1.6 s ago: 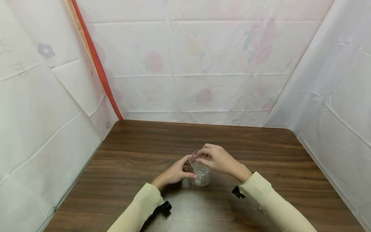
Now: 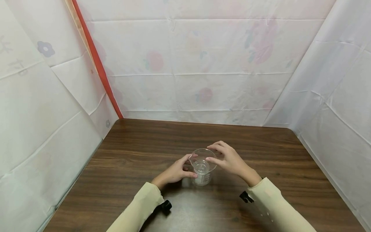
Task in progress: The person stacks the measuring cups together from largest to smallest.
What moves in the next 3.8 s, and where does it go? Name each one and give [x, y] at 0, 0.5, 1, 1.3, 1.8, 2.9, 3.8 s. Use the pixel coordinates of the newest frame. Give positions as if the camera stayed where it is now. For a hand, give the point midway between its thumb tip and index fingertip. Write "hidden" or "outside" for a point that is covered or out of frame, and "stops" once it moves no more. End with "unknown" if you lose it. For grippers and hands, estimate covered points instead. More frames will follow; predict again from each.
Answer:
large clear measuring cup: [202, 167] [202, 167] [202, 167] [202, 167] [203, 166] [204, 154] [204, 153]
small clear measuring cup: [201, 172] [201, 172] [201, 172] [201, 172] [202, 171] [202, 159] [203, 158]
left hand: [193, 165] [193, 165] [193, 166] [193, 165] [193, 165] [195, 154] [194, 153]
right hand: [202, 155] [203, 158] [203, 163] [203, 165] [201, 165] [202, 153] [203, 153]

